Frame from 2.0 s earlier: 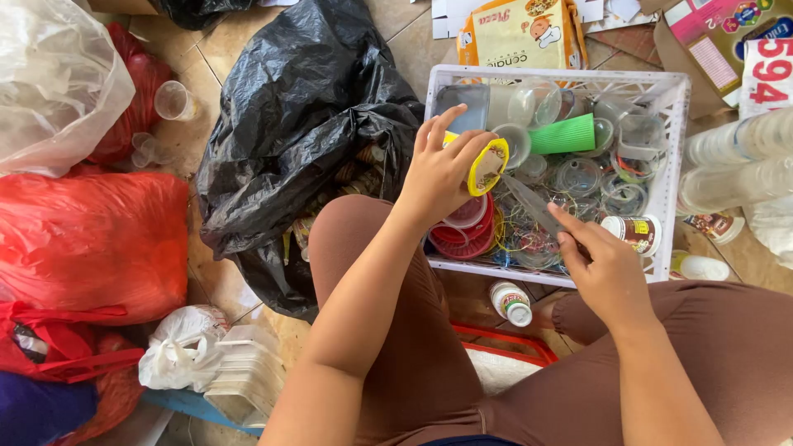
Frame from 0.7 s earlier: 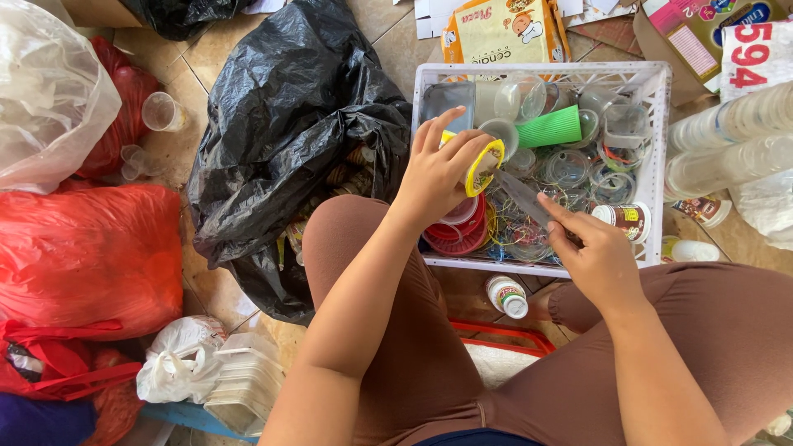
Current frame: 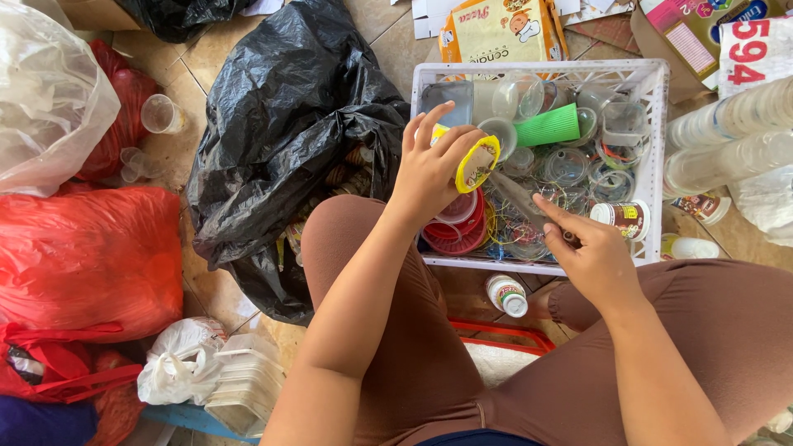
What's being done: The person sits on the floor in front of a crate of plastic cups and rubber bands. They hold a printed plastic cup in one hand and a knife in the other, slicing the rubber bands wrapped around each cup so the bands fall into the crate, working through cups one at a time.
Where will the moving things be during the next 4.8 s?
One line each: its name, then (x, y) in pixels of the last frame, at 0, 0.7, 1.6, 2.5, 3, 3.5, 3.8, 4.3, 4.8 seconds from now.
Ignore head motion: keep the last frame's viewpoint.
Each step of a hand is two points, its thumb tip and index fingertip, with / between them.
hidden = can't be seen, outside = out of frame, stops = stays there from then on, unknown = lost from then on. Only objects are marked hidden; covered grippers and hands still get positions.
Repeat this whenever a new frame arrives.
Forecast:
yellow-rimmed printed plastic cup: (468, 157) (475, 160) (475, 155) (473, 147) (477, 146) (480, 149) (488, 159) (475, 148) (467, 144)
metal knife: (534, 208) (538, 213) (533, 215) (524, 219) (521, 214) (521, 217) (526, 212) (521, 218) (516, 221)
left hand: (471, 173)/(486, 135) (479, 177)/(493, 139) (483, 170)/(487, 133) (486, 158)/(483, 125) (492, 148)/(489, 122) (495, 147)/(491, 123) (505, 158)/(507, 137) (491, 147)/(480, 124) (486, 141)/(468, 117)
right hand: (553, 229)/(536, 202) (555, 232)/(536, 202) (546, 233)/(529, 202) (539, 238)/(525, 205) (537, 235)/(525, 204) (535, 236)/(525, 205) (539, 229)/(529, 194) (539, 244)/(525, 211) (535, 241)/(521, 211)

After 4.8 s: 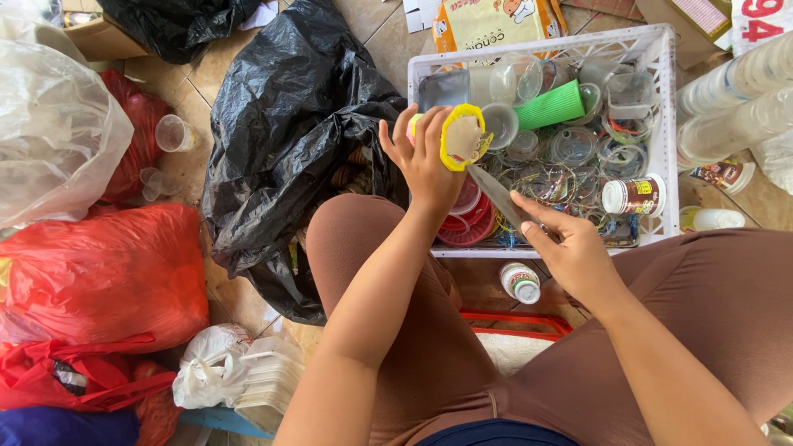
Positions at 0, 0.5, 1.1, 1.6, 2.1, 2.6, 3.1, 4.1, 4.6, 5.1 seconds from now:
yellow-rimmed printed plastic cup: (454, 135) (476, 132) (473, 151) (466, 152) (460, 150) (458, 146) (460, 148) (461, 154) (455, 146) (453, 143)
metal knife: (511, 208) (528, 201) (545, 200) (541, 201) (536, 204) (535, 205) (526, 206) (523, 212) (515, 211) (513, 215)
left hand: (473, 130)/(450, 107) (487, 149)/(466, 103) (488, 157)/(477, 120) (482, 153)/(473, 129) (473, 150)/(463, 126) (484, 147)/(464, 119) (481, 144)/(464, 120) (475, 142)/(466, 130) (469, 132)/(457, 121) (464, 134)/(451, 119)
right hand: (531, 227)/(515, 198) (552, 221)/(536, 190) (562, 219)/(549, 187) (558, 220)/(545, 188) (553, 225)/(540, 190) (553, 223)/(530, 194) (545, 223)/(526, 192) (540, 235)/(528, 200) (533, 236)/(521, 202) (528, 238)/(516, 204)

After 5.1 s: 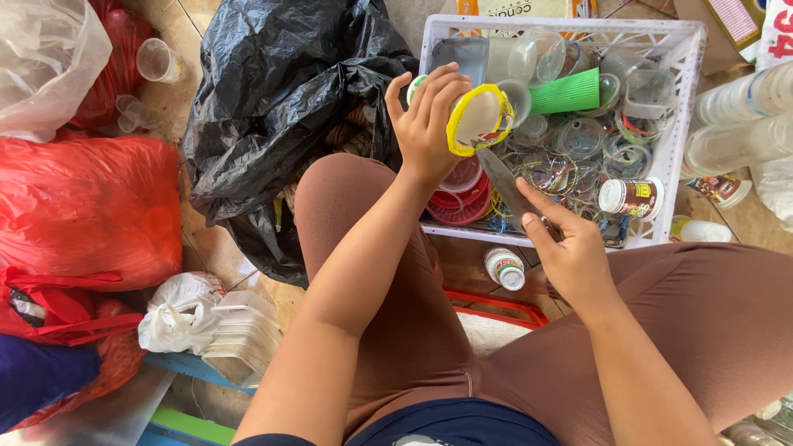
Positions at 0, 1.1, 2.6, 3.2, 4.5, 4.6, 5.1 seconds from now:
metal knife: (515, 198) (544, 186) (534, 194) (544, 185) stops
left hand: (479, 104)/(468, 85) (495, 114)/(480, 85) (497, 114)/(476, 91) (487, 112)/(467, 86) (503, 120)/(488, 80) stops
right hand: (528, 225)/(521, 188) (562, 211)/(555, 175) (548, 219)/(540, 182) (551, 213)/(554, 171) (567, 210)/(557, 171) stops

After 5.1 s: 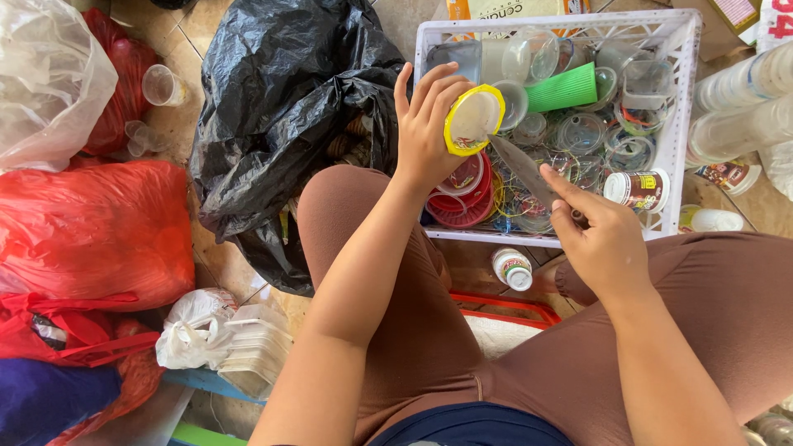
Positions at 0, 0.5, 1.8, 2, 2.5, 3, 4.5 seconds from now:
metal knife: (539, 185) (535, 185) (531, 185) (530, 183) (526, 186) (522, 185) (486, 207)
left hand: (493, 125)/(474, 86) (488, 121)/(472, 86) (481, 114)/(465, 87) (484, 117)/(472, 92) (475, 110)/(464, 86) (483, 111)/(453, 80) (466, 95)/(457, 75)
right hand: (561, 208)/(547, 170) (554, 208)/(542, 168) (549, 210)/(537, 173) (547, 206)/(535, 170) (542, 207)/(530, 172) (539, 203)/(518, 165) (492, 217)/(488, 177)

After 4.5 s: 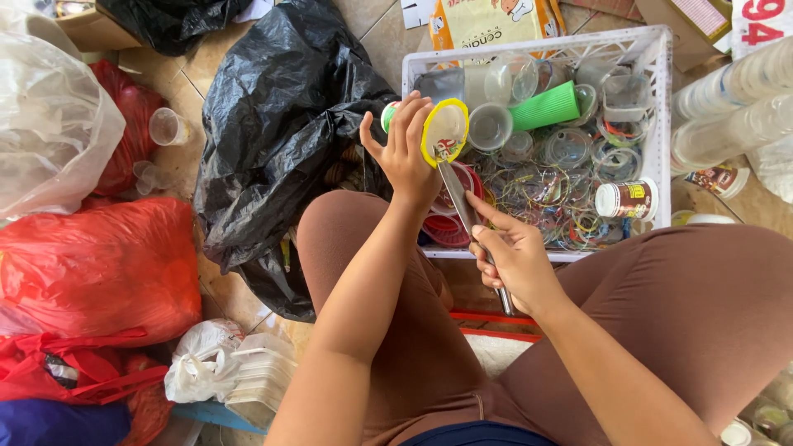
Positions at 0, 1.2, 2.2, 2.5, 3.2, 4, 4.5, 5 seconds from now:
yellow-rimmed printed plastic cup: (432, 128) (433, 126) (426, 125) (448, 130) (520, 189) (496, 162) (509, 176) (506, 172)
metal knife: (470, 223) (464, 232) (508, 236) (530, 200) (561, 195) (585, 215) (532, 207) (587, 201)
left hand: (441, 120)/(431, 102) (444, 117)/(442, 113) (437, 126)/(426, 106) (465, 132)/(452, 109) (537, 188)/(541, 169) (515, 167)/(508, 140) (517, 169)/(530, 156) (517, 174)/(517, 148)
right hand: (476, 232)/(470, 194) (462, 219)/(450, 182) (508, 207)/(494, 171) (537, 221)/(544, 181) (526, 205)/(534, 204) (542, 199)/(596, 154) (518, 211)/(600, 145) (560, 194)/(659, 146)

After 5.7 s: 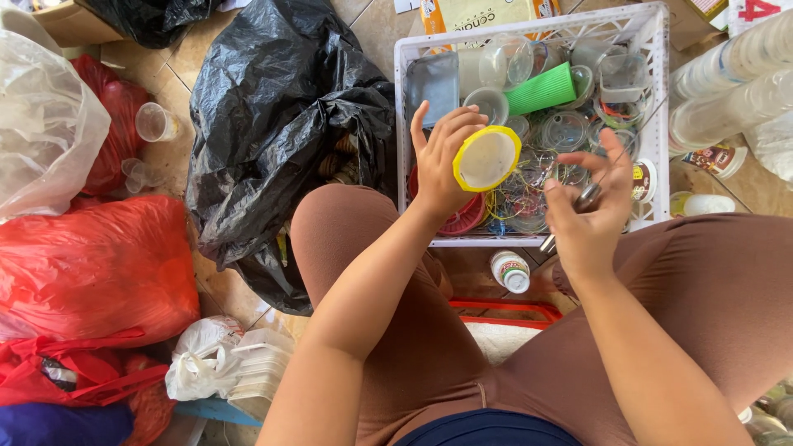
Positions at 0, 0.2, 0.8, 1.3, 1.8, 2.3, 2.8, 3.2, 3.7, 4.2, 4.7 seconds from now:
yellow-rimmed printed plastic cup: (480, 154) (495, 160) (509, 169) (510, 170) (510, 169) (510, 170) (472, 135) (484, 152) (495, 176) (497, 173) (500, 165)
metal knife: (589, 196) (560, 198) (542, 210) (543, 194) (543, 188) (536, 202) (590, 180) (610, 168) (614, 170) (576, 193) (543, 194)
left hand: (507, 155)/(485, 125) (519, 164)/(507, 134) (524, 174)/(526, 146) (524, 186)/(531, 152) (527, 176)/(524, 144) (532, 180)/(514, 139) (499, 146)/(465, 103) (512, 167)/(480, 113) (506, 214)/(473, 147) (476, 177)/(518, 186) (464, 177)/(490, 162)
right hand: (554, 185)/(607, 135) (512, 208)/(555, 148) (503, 208)/(558, 144) (502, 209)/(556, 145) (505, 204)/(549, 149) (506, 202)/(542, 178) (547, 172)/(601, 156) (554, 168)/(619, 126) (537, 194)/(596, 128) (525, 200)/(582, 133) (544, 217)/(558, 171)

